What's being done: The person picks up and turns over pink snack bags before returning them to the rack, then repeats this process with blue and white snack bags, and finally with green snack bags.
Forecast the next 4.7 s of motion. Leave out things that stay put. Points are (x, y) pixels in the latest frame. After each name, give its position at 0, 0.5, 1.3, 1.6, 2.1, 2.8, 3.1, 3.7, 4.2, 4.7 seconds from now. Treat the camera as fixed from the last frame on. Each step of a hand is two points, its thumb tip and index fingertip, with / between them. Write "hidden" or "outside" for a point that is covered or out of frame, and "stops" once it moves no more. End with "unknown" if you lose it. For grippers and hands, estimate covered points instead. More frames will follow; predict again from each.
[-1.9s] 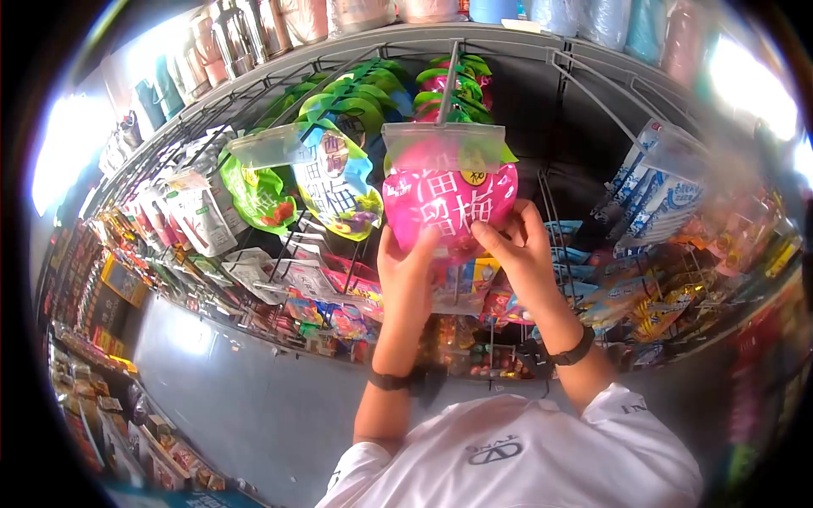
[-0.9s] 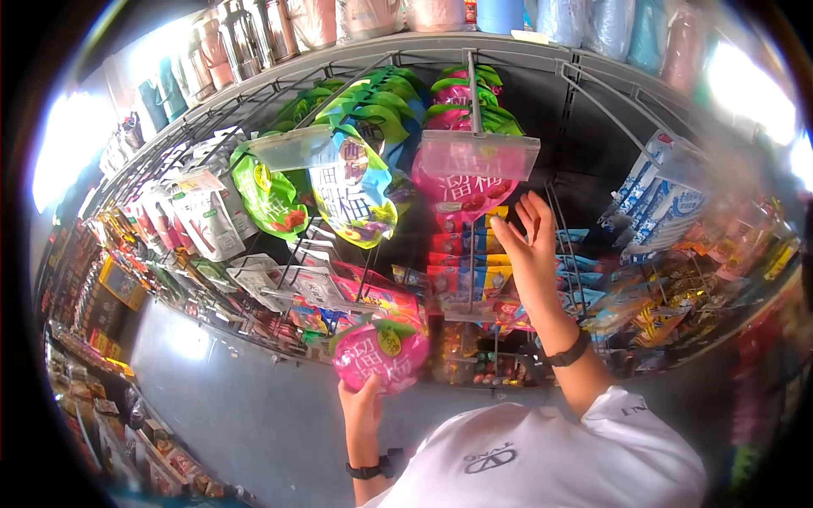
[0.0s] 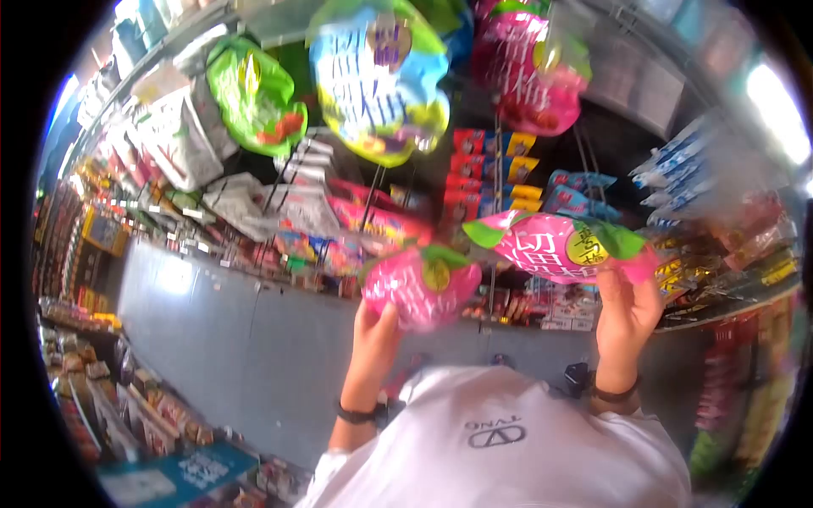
pink plum snack bag: (420, 286) (509, 324) (615, 324) (609, 323) (482, 349) (523, 342) (535, 350) (549, 354) (551, 354) (539, 352)
pink plum snack bag: (563, 248) (547, 300) (641, 312) (645, 313) (598, 317) (612, 307) stops
left hand: (393, 303)/(392, 280) (505, 306)/(508, 286) (628, 346)/(593, 310) (610, 367)/(610, 315) (490, 387)/(468, 377) (528, 370)/(505, 344) (542, 377)/(519, 343) (564, 390)/(529, 347) (565, 387)/(533, 345) (536, 382)/(518, 350)
right hand: (604, 266)/(609, 245) (546, 304)/(543, 270) (652, 358)/(617, 303) (641, 361)/(612, 313) (614, 342)/(599, 314) (635, 314)/(612, 295) (638, 311)/(616, 296) stops

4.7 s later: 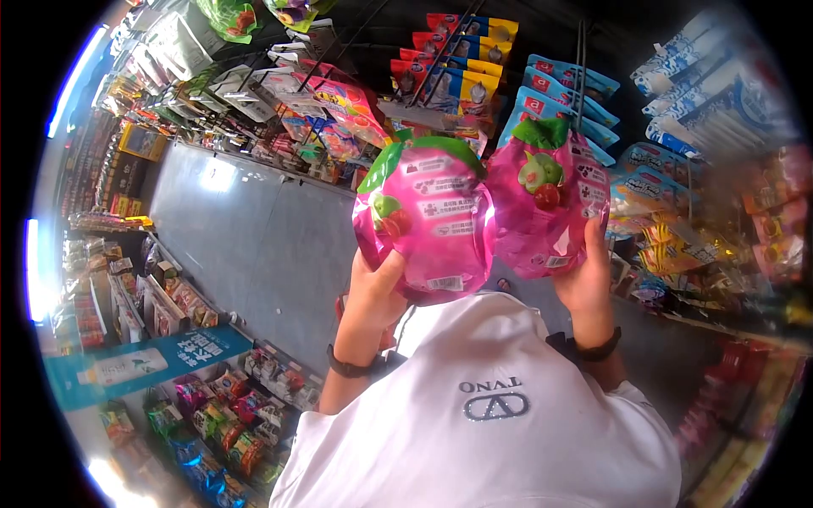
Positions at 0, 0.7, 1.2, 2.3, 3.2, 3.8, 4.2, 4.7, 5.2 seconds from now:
pink plum snack bag: (423, 221) (413, 218) (424, 189) (402, 194) (396, 211) (320, 198) (370, 167) (503, 161) (501, 114)
pink plum snack bag: (546, 199) (545, 201) (532, 182) (477, 196) (448, 213) (408, 176) (622, 103) (712, 47) (662, 14)
left hand: (399, 252)/(404, 214) (396, 250)/(395, 222) (409, 248)/(411, 212) (406, 226)/(396, 199) (400, 246)/(395, 217) (307, 216)/(308, 200) (339, 194)/(351, 148) (491, 195)/(462, 126) (483, 145)/(460, 84)
right hand: (592, 219)/(574, 196) (585, 219)/(569, 189) (522, 231)/(520, 192) (493, 234)/(498, 199) (462, 247)/(491, 167) (445, 213)/(474, 157) (626, 165)/(649, 135) (691, 114)/(714, 68) (668, 76)/(690, 51)

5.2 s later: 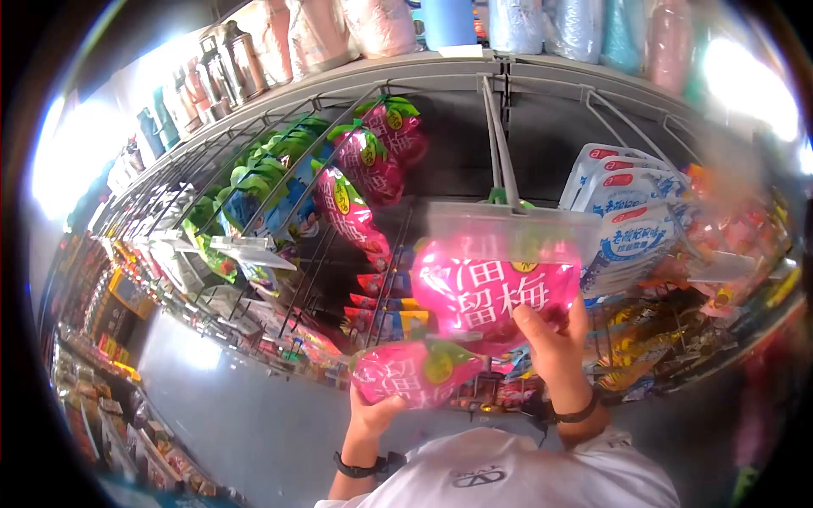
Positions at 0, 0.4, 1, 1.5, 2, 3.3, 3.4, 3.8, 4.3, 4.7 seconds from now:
pink plum snack bag: (415, 372) (407, 355) (402, 355) (415, 321) (462, 324) (488, 274) (488, 263) (486, 223) (484, 172) (490, 153)
pink plum snack bag: (495, 279) (483, 216) (481, 152) (488, 140) (488, 140) (488, 140) (488, 140) (488, 140) hidden hidden
left hand: (404, 401)/(387, 352) (390, 379)/(386, 337) (378, 378)/(379, 345) (401, 344)/(402, 326) (444, 348)/(440, 326) (446, 305)/(438, 271) (445, 295)/(441, 266) (441, 249)/(445, 236) (413, 280)/(404, 257) (370, 284)/(363, 266)
right hand: (517, 314)/(540, 269) (514, 253)/(528, 231) (503, 158)/(499, 162) (474, 256)/(466, 246) (491, 333)/(493, 304) (521, 300)/(536, 255) (519, 296)/(534, 251) (500, 268)/(505, 240) (501, 209)/(501, 203) (498, 213)/(507, 209)

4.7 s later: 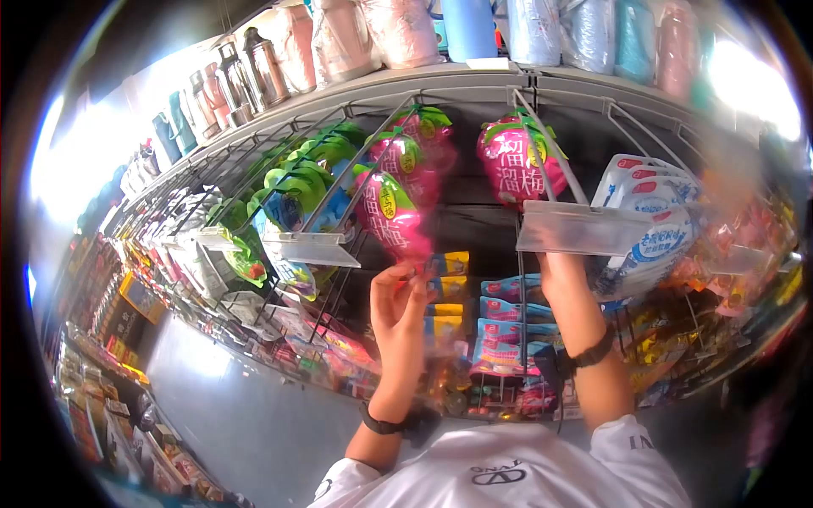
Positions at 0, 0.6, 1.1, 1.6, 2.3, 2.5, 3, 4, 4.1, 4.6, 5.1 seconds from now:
pink plum snack bag: (391, 216) (398, 211) (379, 266) (364, 324) (291, 367) (315, 369) (329, 371) (372, 393) (368, 394) (440, 404) (478, 452)
pink plum snack bag: (404, 163) (404, 163) (404, 163) (404, 163) (404, 163) (404, 163) (387, 173) (372, 318) (363, 337) (487, 346) (589, 370)
left hand: (419, 286)/(411, 269) (388, 319)/(385, 311) (366, 332)/(344, 310) (412, 384)/(352, 374) (298, 401)/(295, 389) (295, 400)/(294, 387) (312, 401)/(313, 371) (356, 421)/(362, 363) (348, 434)/(355, 380) (438, 452)/(418, 404) (483, 484)/(472, 436)
right hand: (535, 219)/(542, 215) (400, 247)/(416, 210) (400, 287)/(396, 271) (391, 378)/(382, 333) (418, 240)/(427, 227) (420, 210)/(443, 192) (399, 204)/(404, 193) (424, 333)/(413, 316) (427, 359)/(418, 345) (540, 405)/(532, 372) (607, 381)/(607, 357)

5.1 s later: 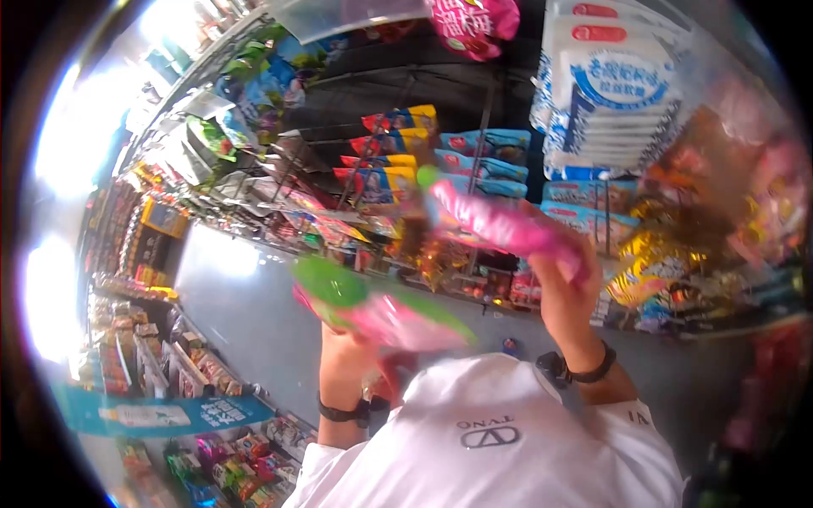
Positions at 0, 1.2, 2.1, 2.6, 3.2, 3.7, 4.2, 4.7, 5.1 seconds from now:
pink plum snack bag: (379, 310) (375, 276) (357, 276) (354, 267) (386, 256) (374, 281) (321, 269) (306, 277) (321, 280)
pink plum snack bag: (502, 226) (458, 249) (461, 250) (463, 248) (412, 247) (407, 255) (335, 278) (319, 287) (358, 294)
left hand: (355, 344)/(366, 286) (361, 301)/(363, 277) (332, 296)/(339, 276) (316, 295)/(336, 273) (374, 285)/(350, 242) (353, 299)/(352, 268) (338, 302)/(341, 277) (341, 313)/(335, 280) (336, 331)/(326, 281)
right hand: (538, 253)/(540, 220) (476, 281)/(479, 254) (478, 284)/(490, 255) (472, 292)/(488, 266) (421, 292)/(438, 250) (432, 300)/(443, 268) (404, 314)/(368, 296) (383, 321)/(387, 275) (396, 305)/(396, 267)

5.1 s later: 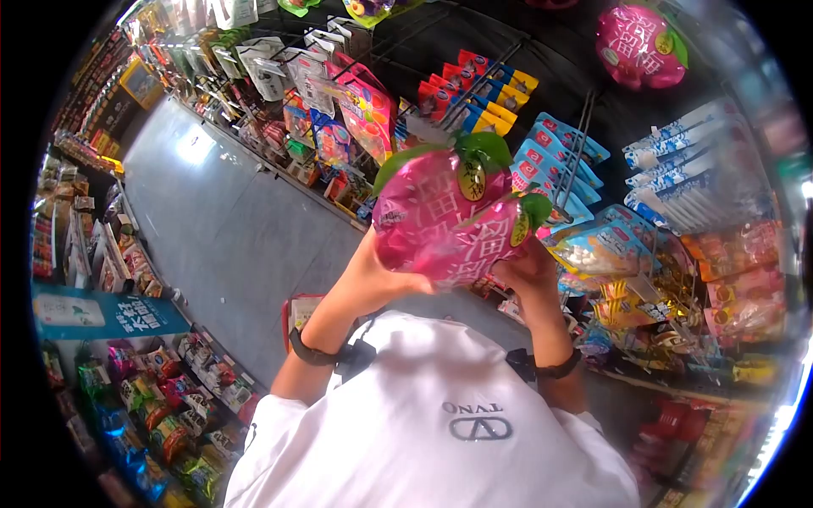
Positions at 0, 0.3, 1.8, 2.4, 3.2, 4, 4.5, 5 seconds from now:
pink plum snack bag: (429, 203) (413, 202) (307, 224) (288, 207) (387, 203) (537, 161) (645, 119) (646, 111)
pink plum snack bag: (489, 241) (536, 236) (612, 278) (656, 287) (537, 210) (598, 265) (611, 275) (627, 278)
left hand: (438, 278)/(424, 207) (386, 227)/(387, 218) (313, 228)/(352, 195) (329, 222)/(339, 208) (353, 224)/(363, 205) (506, 185)/(504, 157) (629, 150)/(616, 108) (630, 131)/(616, 93)
right hand: (495, 264)/(504, 223) (558, 261)/(555, 230) (624, 276)/(617, 248) (638, 270)/(625, 240) (569, 242)/(569, 215) (613, 295)/(624, 266) (610, 293)/(629, 263) (643, 304)/(648, 269)

